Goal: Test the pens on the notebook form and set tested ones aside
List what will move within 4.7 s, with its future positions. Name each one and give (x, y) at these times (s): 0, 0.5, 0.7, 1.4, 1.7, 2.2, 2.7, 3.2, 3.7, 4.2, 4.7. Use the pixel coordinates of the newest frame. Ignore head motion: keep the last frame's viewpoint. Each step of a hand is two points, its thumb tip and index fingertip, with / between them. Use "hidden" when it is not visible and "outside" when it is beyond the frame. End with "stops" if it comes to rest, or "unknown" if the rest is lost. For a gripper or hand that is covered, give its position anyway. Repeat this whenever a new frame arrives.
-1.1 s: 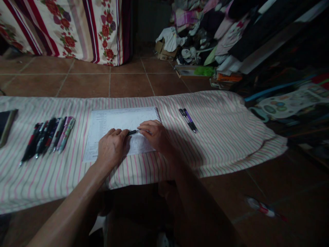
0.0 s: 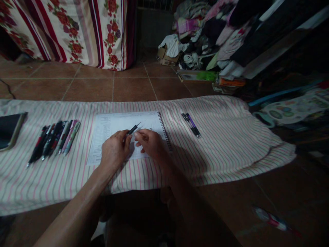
black rubber pen grip: (133, 130) (134, 132) (135, 132) (134, 132) (135, 131) (138, 128) (141, 125) (148, 123) (157, 122) (155, 127) (153, 130)
right hand: (135, 134)/(134, 136) (134, 130)/(136, 134) (135, 129)/(136, 134) (134, 129)/(136, 132) (135, 127)/(136, 130) (140, 126)/(141, 123) (143, 124)/(144, 121) (151, 121)/(151, 117) (158, 125)/(158, 119) (155, 130)/(154, 127) (156, 129)/(154, 128)

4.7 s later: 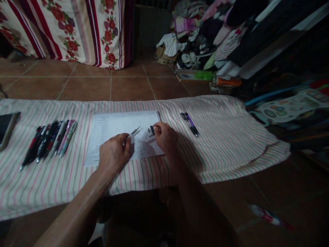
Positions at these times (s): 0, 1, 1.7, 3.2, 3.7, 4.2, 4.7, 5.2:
thin pen ink refill: (137, 129) (138, 129) (136, 133) (139, 131) (139, 132) (143, 130) (147, 128) (134, 131)
left hand: (129, 140)/(128, 138) (130, 139)/(130, 137) (131, 139)/(131, 137) (130, 140)/(131, 138) (129, 141)/(130, 139) (127, 142)/(128, 140) (124, 141)/(124, 139) (122, 139)/(122, 138)
right hand: (155, 128)/(153, 128) (146, 128)/(143, 130) (138, 129)/(139, 135) (142, 126)/(140, 130) (148, 123)/(146, 127) (156, 119)/(154, 122) (160, 118)/(158, 120) (145, 124)/(144, 127)

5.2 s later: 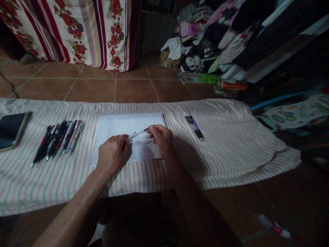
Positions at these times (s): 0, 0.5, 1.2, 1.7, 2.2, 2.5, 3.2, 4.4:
clear pen barrel with black clicker: (128, 138) (129, 138) (134, 139) (134, 139) (135, 140) (137, 139) (138, 139) (136, 136)
left hand: (128, 141)/(128, 140) (129, 141)/(128, 140) (134, 142)/(134, 140) (134, 142)/(134, 141) (135, 142)/(134, 142) (137, 142)/(137, 141) (138, 143)/(139, 137) (130, 140)/(130, 132)
right hand: (150, 126)/(149, 129) (147, 132)/(146, 134) (148, 137)/(144, 135) (151, 134)/(146, 133) (155, 130)/(152, 129) (150, 132)/(148, 130) (150, 133)/(147, 132) (151, 128)/(150, 132)

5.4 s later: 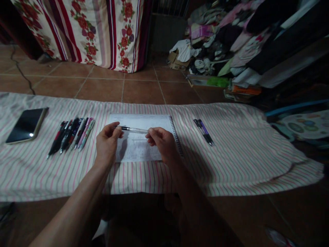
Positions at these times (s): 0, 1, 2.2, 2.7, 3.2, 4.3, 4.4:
clear pen barrel with black clicker: (134, 130) (127, 130) (126, 140) (125, 143) (129, 143) (127, 150) (127, 151)
thin pen ink refill: (137, 140) (137, 140) (137, 140) (137, 140) (144, 140) (151, 134) (152, 134)
left hand: (122, 126)/(119, 123) (122, 128)/(116, 125) (128, 135)/(120, 126) (126, 136)/(125, 132) (127, 137)/(125, 134) (125, 146)/(132, 145) (124, 148)/(133, 146)
right hand: (149, 128)/(149, 135) (142, 134)/(143, 133) (159, 133)/(158, 133) (163, 137)/(162, 135) (154, 141)/(151, 138) (154, 137)/(148, 134) (154, 135)/(148, 134)

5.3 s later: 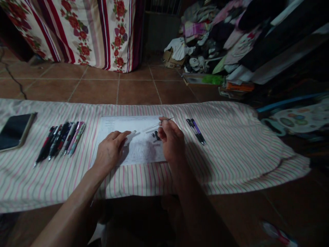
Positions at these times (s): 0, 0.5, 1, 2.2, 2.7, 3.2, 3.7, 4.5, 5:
clear pen barrel with black clicker: (126, 137) (134, 139) (135, 138) (133, 137) (133, 138) (134, 139) (134, 139) stops
thin pen ink refill: (156, 126) (159, 127) (159, 129) (141, 132) (141, 133) (142, 133) (142, 133) stops
left hand: (125, 139)/(130, 133) (134, 140)/(136, 136) (134, 140)/(137, 137) (135, 139)/(137, 135) (136, 139)/(138, 136) (136, 140)/(138, 137) (135, 141)/(136, 138) (135, 142)/(138, 139) (135, 142)/(138, 140)
right hand: (165, 121)/(159, 120) (166, 122)/(160, 122) (166, 123)/(160, 123) (144, 132)/(141, 127) (146, 131)/(143, 128) (152, 130)/(151, 124) (161, 140)/(158, 138) (156, 141)/(153, 141) (158, 136)/(155, 136)

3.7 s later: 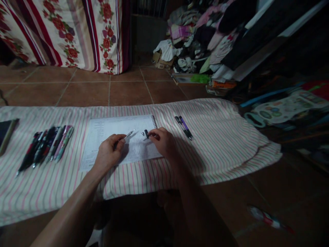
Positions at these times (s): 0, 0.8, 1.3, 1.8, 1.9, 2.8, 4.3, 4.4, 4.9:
clear pen barrel with black clicker: (124, 139) (125, 140) (126, 140) (127, 140) (127, 140) (131, 142) stops
thin pen ink refill: (131, 132) (133, 134) (133, 134) (134, 134) (135, 135) (139, 137) (138, 138) (138, 138) (138, 135)
left hand: (124, 140)/(126, 137) (124, 141)/(128, 138) (125, 142)/(128, 139) (126, 141)/(129, 139) (127, 142)/(130, 139) (130, 143)/(133, 141) stops
right hand: (151, 137)/(148, 135) (146, 139)/(143, 139) (147, 134)/(143, 134) (147, 130)/(144, 128) (147, 130)/(144, 128) (147, 131)/(144, 130) (141, 135)/(141, 129) stops

